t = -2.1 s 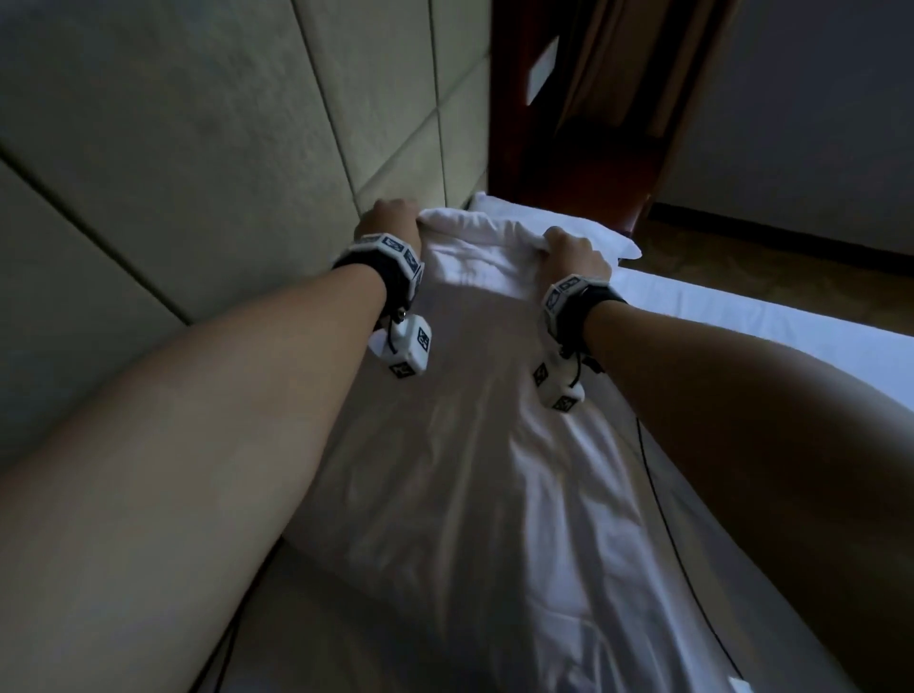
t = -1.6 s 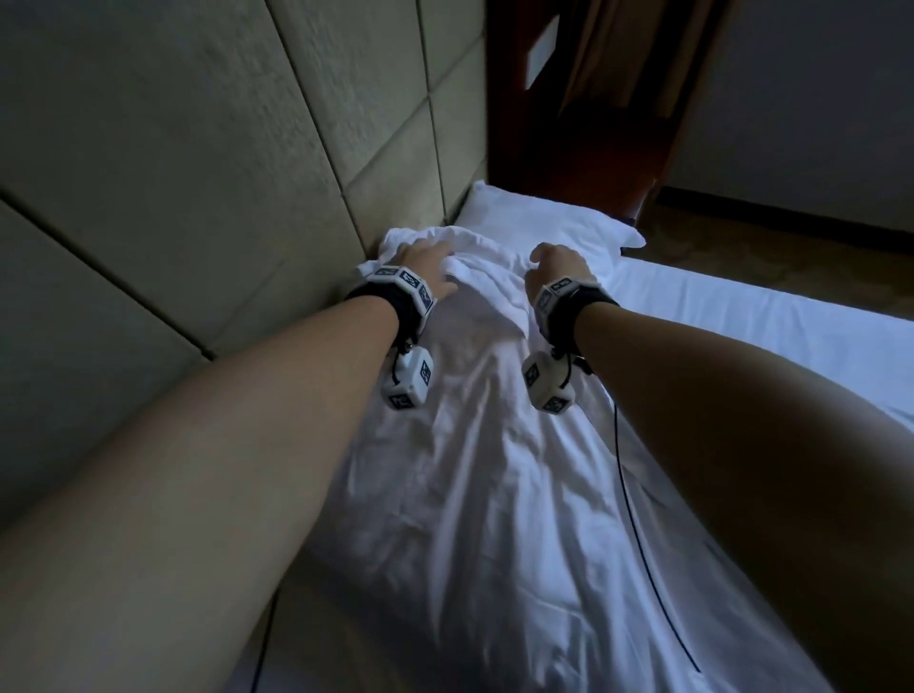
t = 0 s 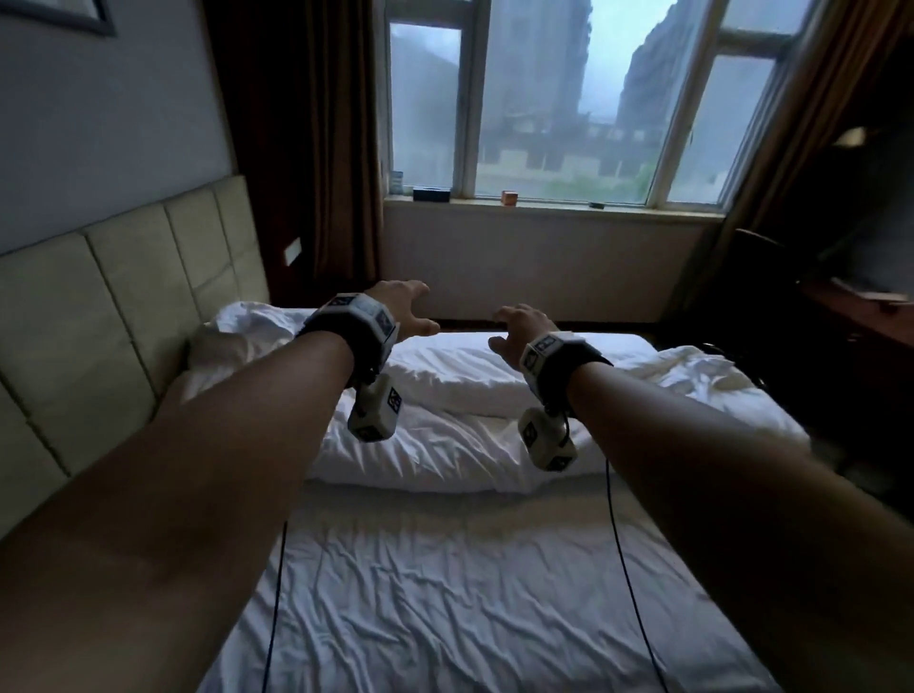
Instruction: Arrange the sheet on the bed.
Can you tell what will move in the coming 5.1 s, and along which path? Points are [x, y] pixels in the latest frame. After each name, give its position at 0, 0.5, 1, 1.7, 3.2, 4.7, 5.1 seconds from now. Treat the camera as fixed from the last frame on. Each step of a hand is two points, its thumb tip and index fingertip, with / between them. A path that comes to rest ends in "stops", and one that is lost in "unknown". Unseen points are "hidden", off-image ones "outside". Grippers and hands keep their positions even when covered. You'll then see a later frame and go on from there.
left hand: [437, 326]/[423, 290] [758, 322]/[735, 279] outside/[909, 284] outside [846, 246]/[825, 239] [618, 199]/[606, 196] [576, 195]/[566, 194]
right hand: [490, 339]/[495, 318] [800, 338]/[802, 314] outside outside [848, 248]/[834, 244] [619, 194]/[609, 191] [572, 188]/[562, 186]

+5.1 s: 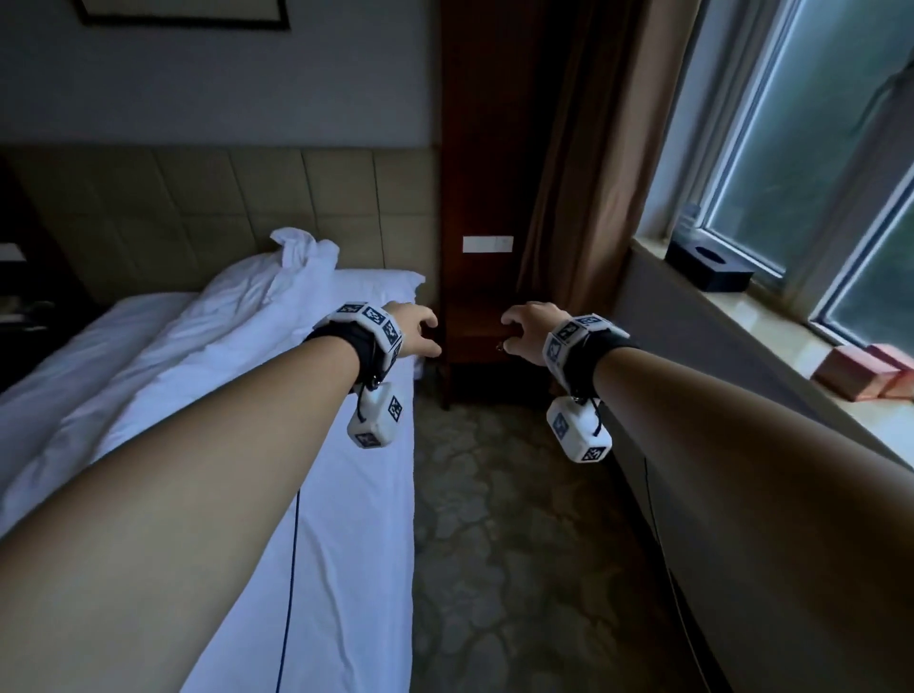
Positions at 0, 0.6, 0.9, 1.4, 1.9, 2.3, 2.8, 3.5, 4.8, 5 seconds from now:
white quilt: [193, 357] [193, 357] [193, 357] [193, 357] [193, 357] [193, 357] [147, 425] [198, 409] [219, 360] [227, 363]
left hand: [440, 350]/[432, 327] [336, 307]/[314, 298] [251, 341]/[222, 338] [186, 365]/[162, 370] [134, 425]/[104, 435] [124, 459]/[81, 469] [187, 478]/[176, 485] [255, 466]/[253, 472] [274, 350]/[246, 349] [290, 361]/[261, 359]
right hand: [507, 341]/[504, 317] [386, 285]/[374, 274] [307, 314]/[291, 307] [235, 334]/[220, 333] [173, 375]/[158, 380] [144, 412]/[111, 411] [210, 438]/[202, 446] [278, 411]/[278, 416] [288, 324]/[265, 328] [287, 331]/[268, 332]

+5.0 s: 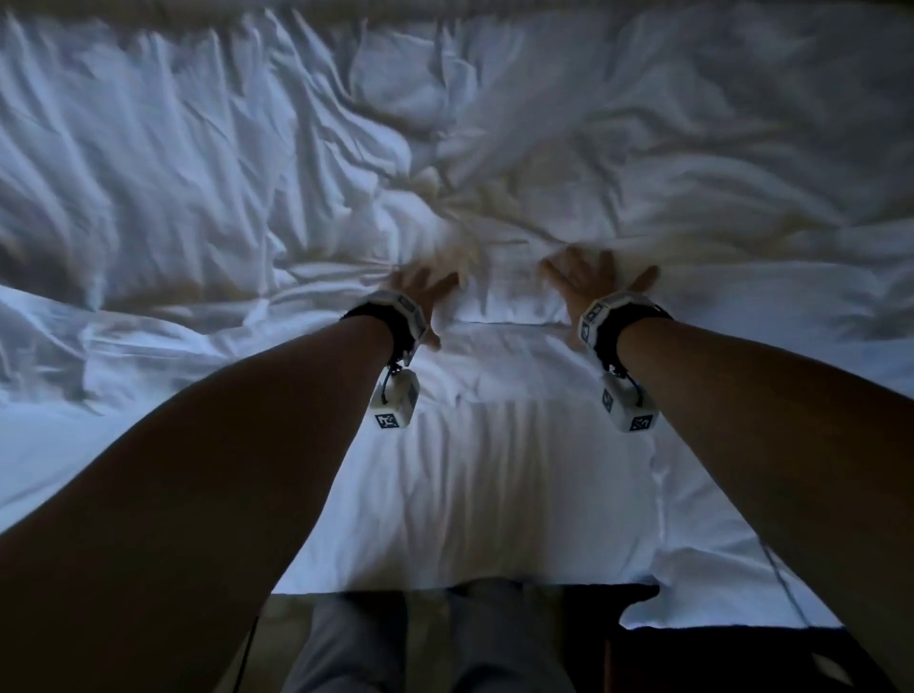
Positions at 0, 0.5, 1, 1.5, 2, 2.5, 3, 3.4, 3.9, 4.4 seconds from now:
white quilt: [386, 214] [423, 240] [435, 251] [461, 225] [461, 225] [693, 189] [337, 143] stops
left hand: [438, 348]/[454, 274] [438, 367]/[481, 313] [467, 392]/[483, 346] [636, 316]/[637, 263] [888, 285]/[870, 215] outside/[866, 274] [854, 352]/[834, 298] [773, 396]/[756, 345] outside outside
right hand: [549, 313]/[550, 262] [589, 344]/[575, 331] [635, 396]/[602, 365] [759, 367]/[741, 325] outside [893, 324]/outside [874, 361]/[881, 318] [821, 411]/[818, 359] outside outside

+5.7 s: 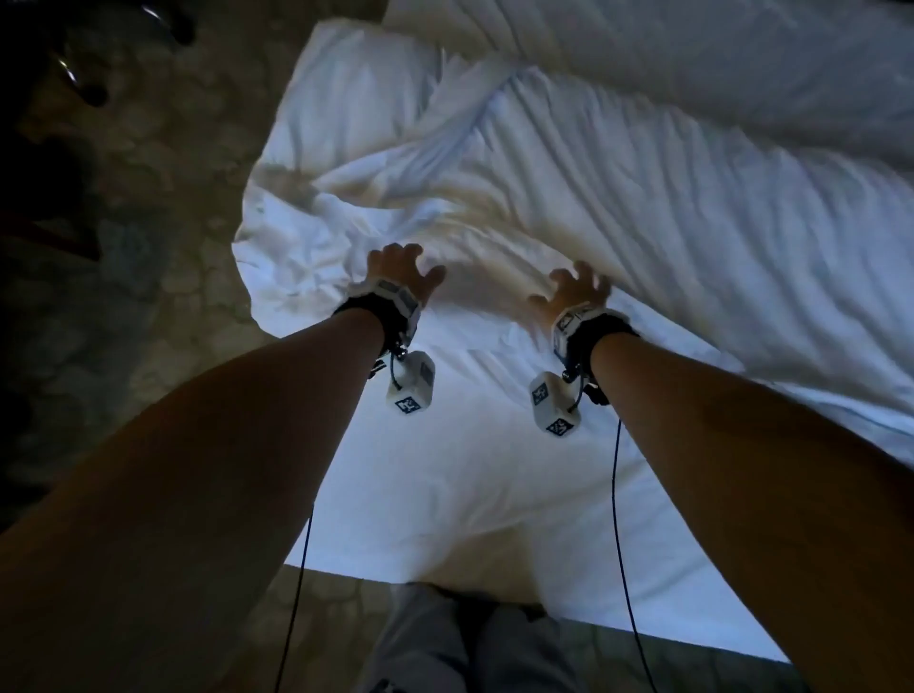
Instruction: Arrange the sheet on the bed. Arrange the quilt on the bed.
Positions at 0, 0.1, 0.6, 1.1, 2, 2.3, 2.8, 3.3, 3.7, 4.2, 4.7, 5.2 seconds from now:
white quilt: [614, 229] [600, 243] [548, 285] [548, 253] [456, 239] [454, 270] outside stops
left hand: [448, 274]/[425, 251] [446, 301]/[404, 263] [443, 336]/[406, 291] [364, 307]/[343, 288] [264, 294]/[255, 275] [235, 326]/[222, 304] [187, 413]/[181, 360] outside unknown
right hand: [520, 299]/[547, 280] [505, 328]/[578, 297] [472, 363]/[548, 328] [441, 336]/[474, 287] [292, 338]/[340, 278] [273, 382]/[301, 309] [246, 430]/[280, 375] outside/[316, 676] unknown

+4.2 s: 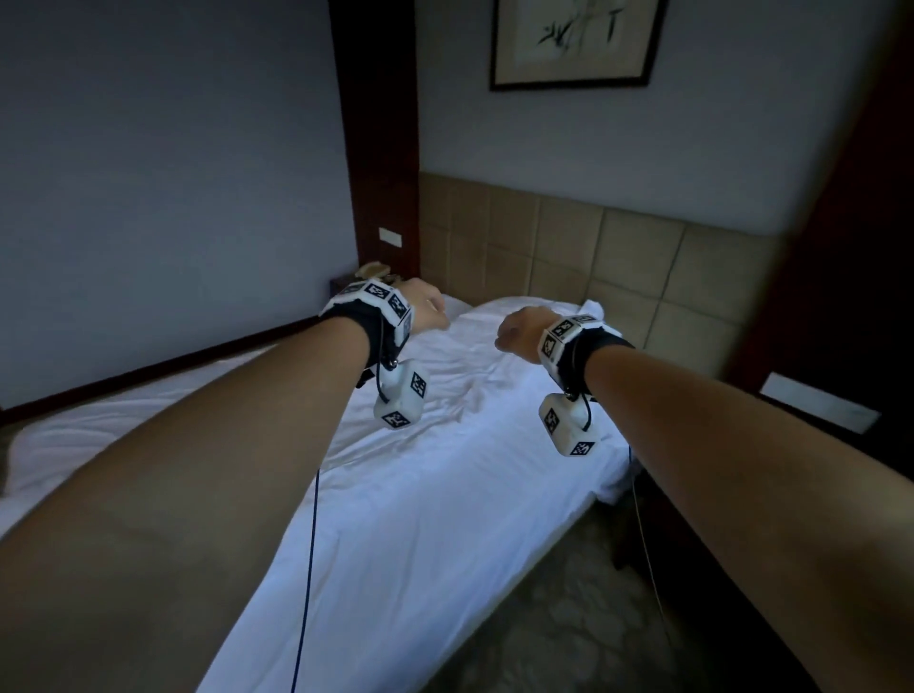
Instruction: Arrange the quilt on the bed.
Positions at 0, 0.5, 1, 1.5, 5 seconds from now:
white quilt: [421, 386] [421, 386] [421, 386] [421, 386] [320, 453]
left hand: [450, 325]/[444, 315] [571, 293]/[563, 285] [612, 272]/[604, 267] [604, 274]/[592, 271] [405, 382]/[404, 394]
right hand: [496, 340]/[502, 337] [612, 304]/[611, 301] [649, 282]/[648, 285] [630, 293]/[633, 301] [404, 362]/[388, 358]

